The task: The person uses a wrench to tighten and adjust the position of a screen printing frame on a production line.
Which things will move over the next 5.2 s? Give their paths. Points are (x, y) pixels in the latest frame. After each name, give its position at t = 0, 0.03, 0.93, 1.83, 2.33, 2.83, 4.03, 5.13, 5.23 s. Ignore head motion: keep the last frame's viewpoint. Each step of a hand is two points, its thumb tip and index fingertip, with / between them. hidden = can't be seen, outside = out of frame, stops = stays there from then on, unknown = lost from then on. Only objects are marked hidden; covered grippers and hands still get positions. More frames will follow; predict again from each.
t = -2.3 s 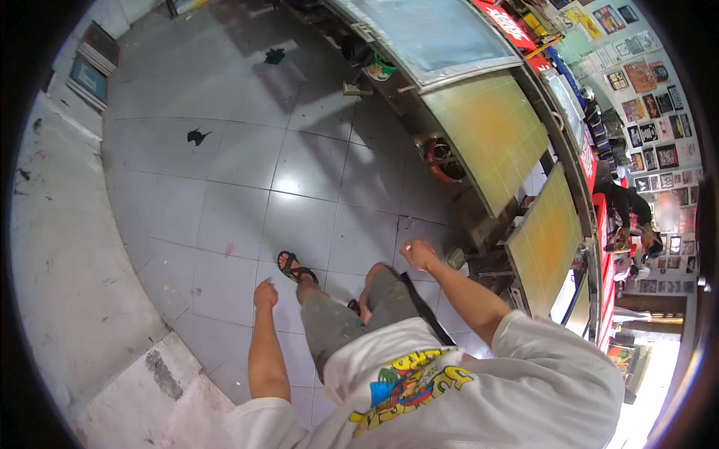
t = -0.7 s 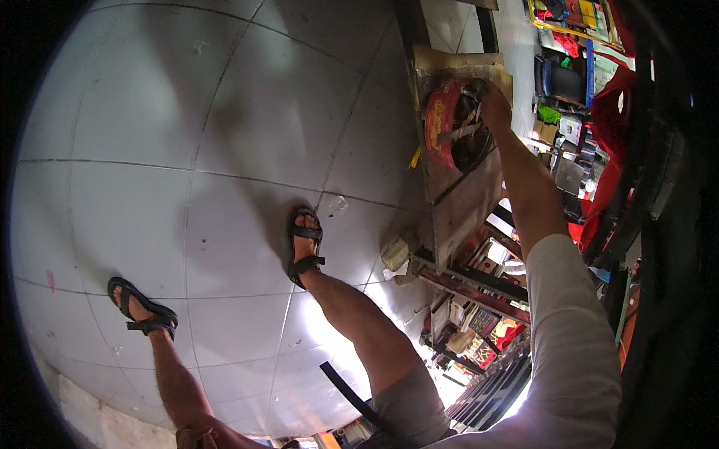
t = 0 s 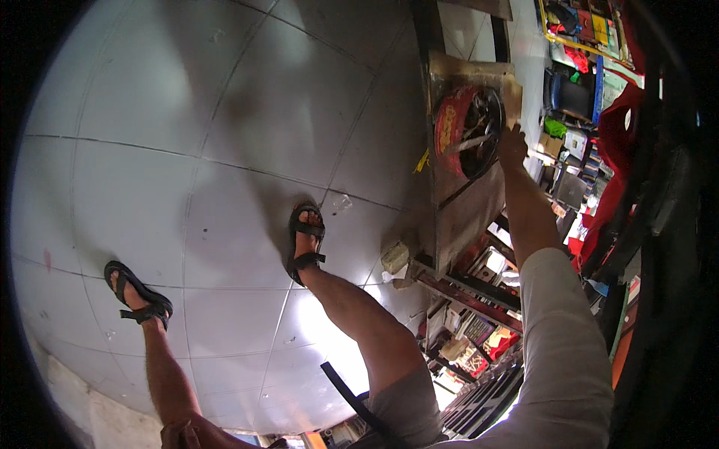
left hand: (196, 427)/(195, 422) (198, 426)/(196, 421) outside unknown
right hand: (505, 123)/(507, 121) (508, 125)/(510, 123) (328, 284)/(329, 276) unknown

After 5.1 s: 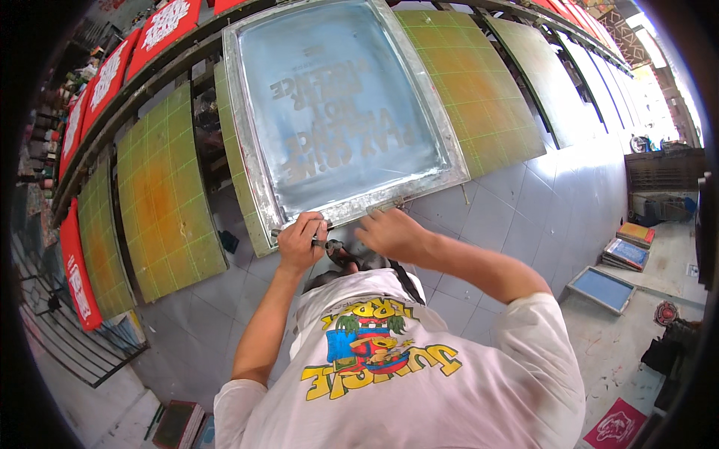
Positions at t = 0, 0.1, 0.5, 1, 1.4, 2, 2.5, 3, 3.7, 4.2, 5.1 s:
open-end wrench: (392, 215) (392, 213) (390, 236) (385, 234) (392, 222) (403, 203) (400, 201) (400, 195) (402, 199) (400, 201) (400, 208)
Y-shaped socket wrench: (308, 240) (309, 241) (311, 237) (311, 237) (311, 238) (355, 227) (362, 216) (362, 217) (371, 221) stops
left hand: (324, 223)/(321, 223) (322, 224)/(319, 224) (323, 222)/(318, 224) (323, 222)/(322, 216) (321, 224)/(323, 213) (369, 226)/(363, 217) (376, 216)/(367, 212) (378, 215)/(362, 216) (380, 212)/(368, 213) (376, 208)/(364, 214) (374, 207)/(360, 216)
right hand: (376, 240)/(371, 233) (394, 240)/(392, 235) (403, 246)/(393, 246) (391, 244)/(380, 258) (420, 194)/(426, 206) (398, 199)/(405, 197) (393, 209)/(394, 203) (394, 216)/(393, 205) (390, 208)/(396, 199) (396, 205)/(394, 200) (399, 208)/(389, 209)

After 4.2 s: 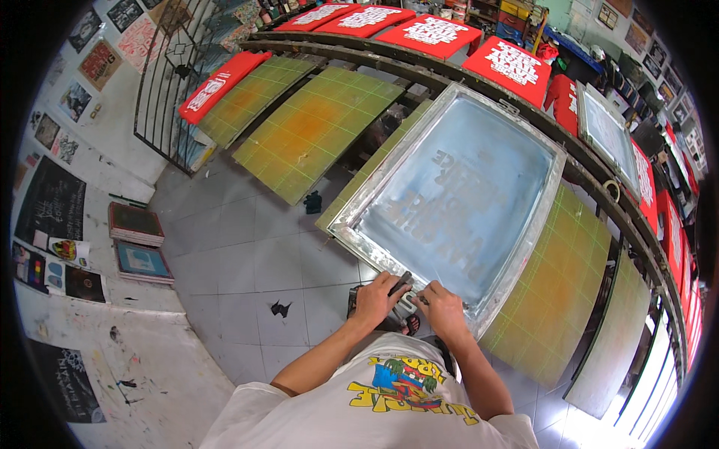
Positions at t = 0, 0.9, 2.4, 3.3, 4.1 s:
open-end wrench: (422, 299) (415, 301) hidden (535, 320) (543, 327)
right hand: (419, 302)/(422, 298) (418, 306)/(412, 298) (418, 307)/(418, 296) (534, 312)/(541, 309) (404, 300)/(411, 292)

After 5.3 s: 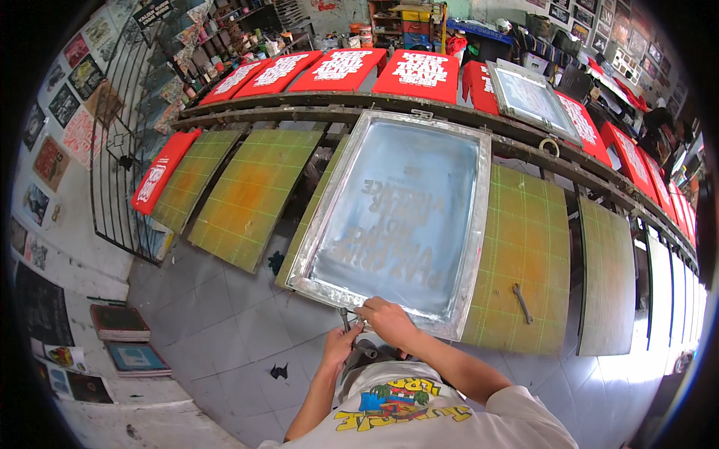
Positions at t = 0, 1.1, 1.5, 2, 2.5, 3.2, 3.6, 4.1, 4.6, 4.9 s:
Y-shaped socket wrench: (349, 333) (346, 336) (348, 328) (476, 296) (497, 270) (516, 269) stops
slotted metal bracket: (364, 323) (364, 323) (382, 318) (500, 303) (536, 302) stops
small metal bolt: hidden hidden hidden hidden hidden hidden hidden hidden (477, 338) (506, 315)
left hand: (359, 325)/(362, 332) (357, 323)/(358, 335) (364, 315)/(367, 326) (494, 294)/(484, 297) (507, 260)/(498, 251) (461, 239)/(458, 242) (363, 315)/(358, 309) (363, 313)/(360, 311) (362, 312)/(362, 310) (346, 282)/(346, 279)
right hand: (369, 324)/(360, 312) (367, 324)/(362, 316) (487, 302)/(484, 294) (507, 307)/(501, 303) (541, 303)/(551, 300) (459, 322)/(465, 317) (379, 325)/(386, 323) (418, 336)/(422, 336) (482, 340)/(479, 342) (505, 320)/(513, 315)

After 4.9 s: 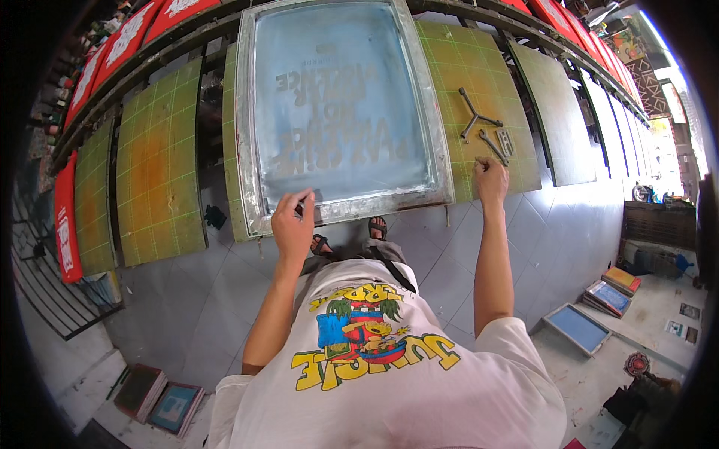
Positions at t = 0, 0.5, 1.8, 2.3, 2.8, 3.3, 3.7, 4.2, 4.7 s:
small dark metal nut: hidden hidden hidden hidden hidden hidden (371, 146) (402, 209) (445, 311)
left hand: (311, 196)/(308, 192) (309, 196)/(308, 189) (297, 194)/(295, 189) (294, 194)/(290, 188) (375, 255)/(376, 252) (387, 192)/(382, 190) (371, 149)/(369, 146) (374, 186)/(372, 187) (445, 311)/(445, 309)
right hand: (480, 168)/(486, 161) (359, 226)/(361, 220) (452, 194)/(450, 196) (521, 230)/(516, 230) (424, 316)/(420, 315) (415, 290)/(413, 292) (403, 256)/(409, 253) (407, 264)/(412, 262) (432, 332)/(431, 332)

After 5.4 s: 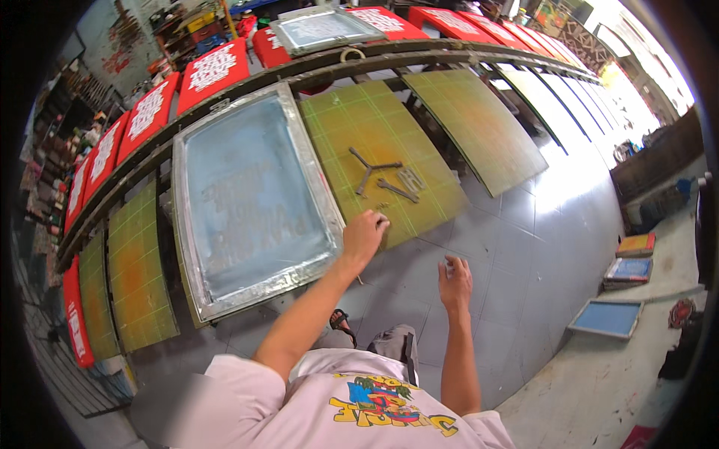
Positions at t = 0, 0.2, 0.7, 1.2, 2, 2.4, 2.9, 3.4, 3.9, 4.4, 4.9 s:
open-end wrench: (398, 191) (398, 189) (395, 195) (411, 246) (377, 261) (379, 258) (380, 258) (369, 253) (364, 260) (347, 275) (243, 323)
left hand: (384, 224)/(382, 225) (349, 253)/(346, 251) (271, 294)/(270, 296) (261, 258)/(256, 252) (266, 253)/(260, 246) (265, 256)/(260, 249) (267, 255)/(261, 249) (276, 253)/(263, 244) (282, 250)/(256, 237) (269, 253)/(248, 241) (203, 265)/(185, 247)
right hand: (443, 266)/(448, 259) (419, 211)/(418, 202) (412, 204)/(414, 198) (406, 251)/(409, 248) (396, 256)/(390, 260) (399, 251)/(393, 255) (397, 254)/(391, 257) (381, 256)/(384, 255) (377, 271)/(384, 272) (369, 281)/(374, 282) (260, 327)/(264, 322)

